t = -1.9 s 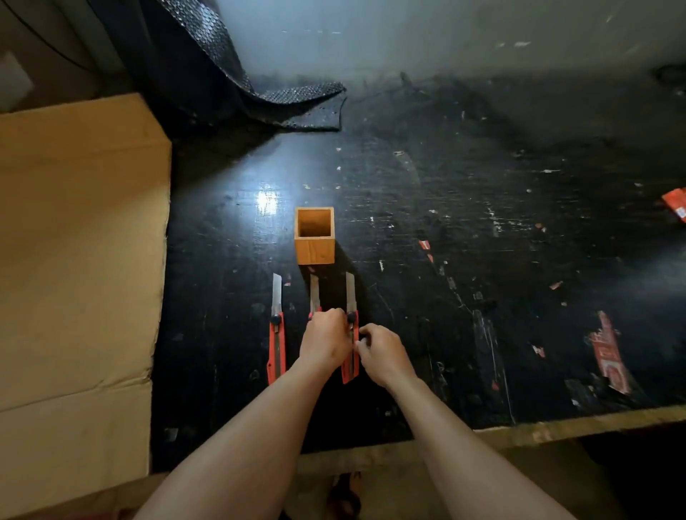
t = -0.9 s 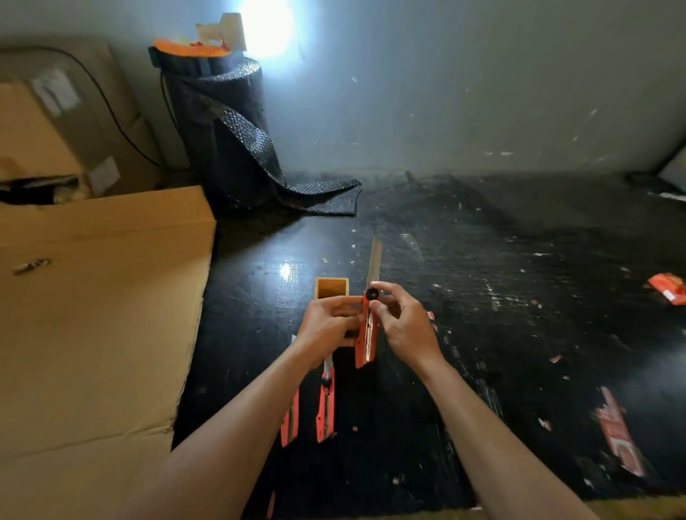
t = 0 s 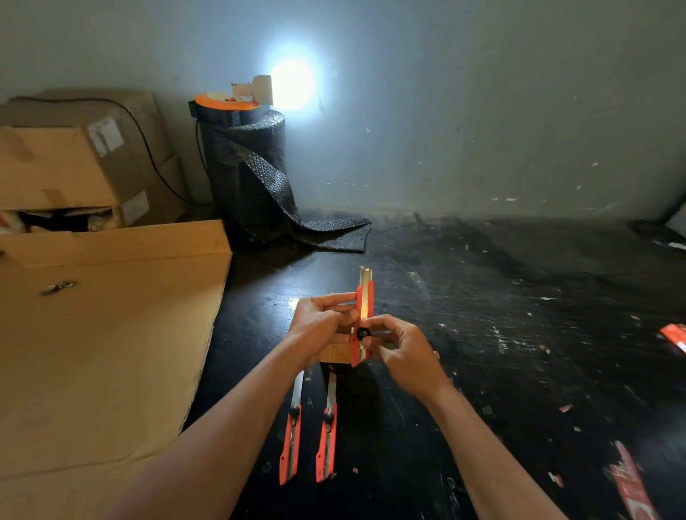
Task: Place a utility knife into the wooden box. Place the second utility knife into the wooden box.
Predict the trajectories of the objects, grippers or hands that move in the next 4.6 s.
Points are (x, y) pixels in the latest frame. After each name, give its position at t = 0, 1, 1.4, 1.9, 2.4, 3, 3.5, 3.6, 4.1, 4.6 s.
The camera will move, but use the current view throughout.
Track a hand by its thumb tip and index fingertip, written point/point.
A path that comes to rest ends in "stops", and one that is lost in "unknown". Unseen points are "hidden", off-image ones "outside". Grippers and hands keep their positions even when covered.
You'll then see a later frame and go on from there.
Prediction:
red utility knife: (363, 317) (369, 303) (371, 300) (370, 303) (358, 303) (344, 307) (345, 315) stops
left hand: (356, 317)/(361, 302) (362, 300)/(363, 281) (365, 299)/(366, 279) (363, 303)/(364, 283) (336, 308)/(333, 297) (344, 334)/(340, 317) (343, 332)/(337, 316) (340, 332)/(327, 312) (322, 399)/(320, 390) (327, 435)/(326, 422)
right hand: (367, 338)/(357, 328) (365, 331)/(372, 318) (364, 329)/(370, 313) (361, 328)/(376, 326) (366, 310)/(365, 289) (345, 305)/(344, 304) (354, 308)/(352, 304) (354, 310)/(357, 301) (344, 391)/(347, 377) (336, 434)/(335, 420)

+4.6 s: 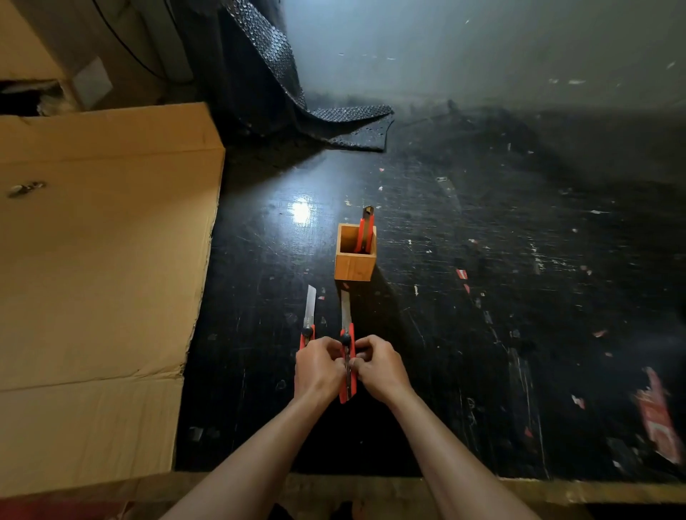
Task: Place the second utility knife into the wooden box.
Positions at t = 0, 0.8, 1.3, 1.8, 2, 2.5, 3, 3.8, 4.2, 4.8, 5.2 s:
red utility knife: (347, 358) (372, 253) (370, 223) (375, 211) (380, 204) (387, 198) (390, 193) (377, 220) (355, 217) (349, 234) (351, 237)
left hand: (343, 359)/(341, 344) (362, 259)/(366, 242) (358, 234)/(366, 214) (365, 218)/(370, 198) (372, 211)/(376, 191) (380, 203)/(382, 173) (385, 198)/(386, 170) (359, 232)/(355, 215) (353, 265)/(333, 217) (356, 265)/(339, 221) (338, 277)/(320, 243)
right hand: (352, 358)/(351, 343) (385, 239)/(383, 209) (385, 234)/(377, 226) (384, 250)/(374, 227) (380, 248)/(382, 234) (380, 242)/(389, 222) (390, 241)/(388, 221) (383, 215)/(380, 200) (360, 208)/(358, 204) (357, 225)/(351, 222) (353, 251)/(352, 242)

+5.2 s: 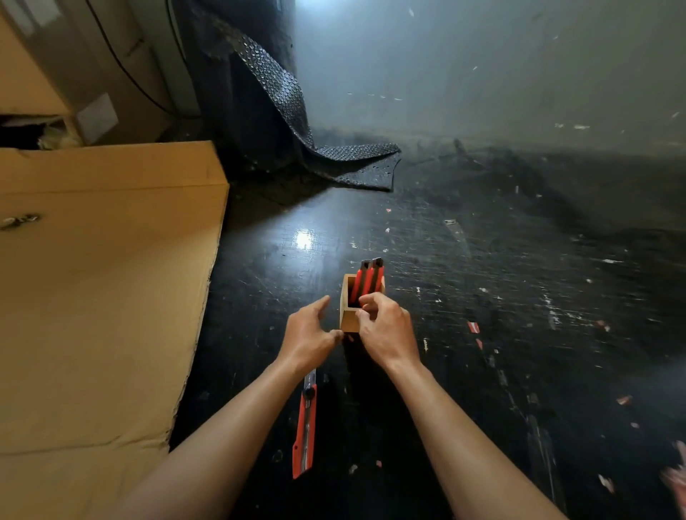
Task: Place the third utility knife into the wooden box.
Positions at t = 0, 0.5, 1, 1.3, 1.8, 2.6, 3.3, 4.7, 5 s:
red utility knife: (305, 426) (308, 424) (330, 402) (362, 346) (416, 291) (424, 290) (431, 268) (398, 281) (399, 276)
left hand: (345, 335)/(326, 294) (304, 410)/(309, 396) (324, 398)/(329, 376) (358, 345)/(365, 320) (406, 289)/(413, 251) (413, 289)/(418, 252) (417, 264)/(431, 224) (384, 276)/(385, 242) (386, 277)/(391, 243)
right hand: (362, 309)/(361, 298) (316, 420)/(309, 415) (334, 406)/(335, 383) (373, 350)/(371, 327) (430, 264)/(426, 228) (428, 315)/(418, 298) (412, 326)/(433, 313) (384, 332)/(410, 326) (402, 291)/(418, 263)

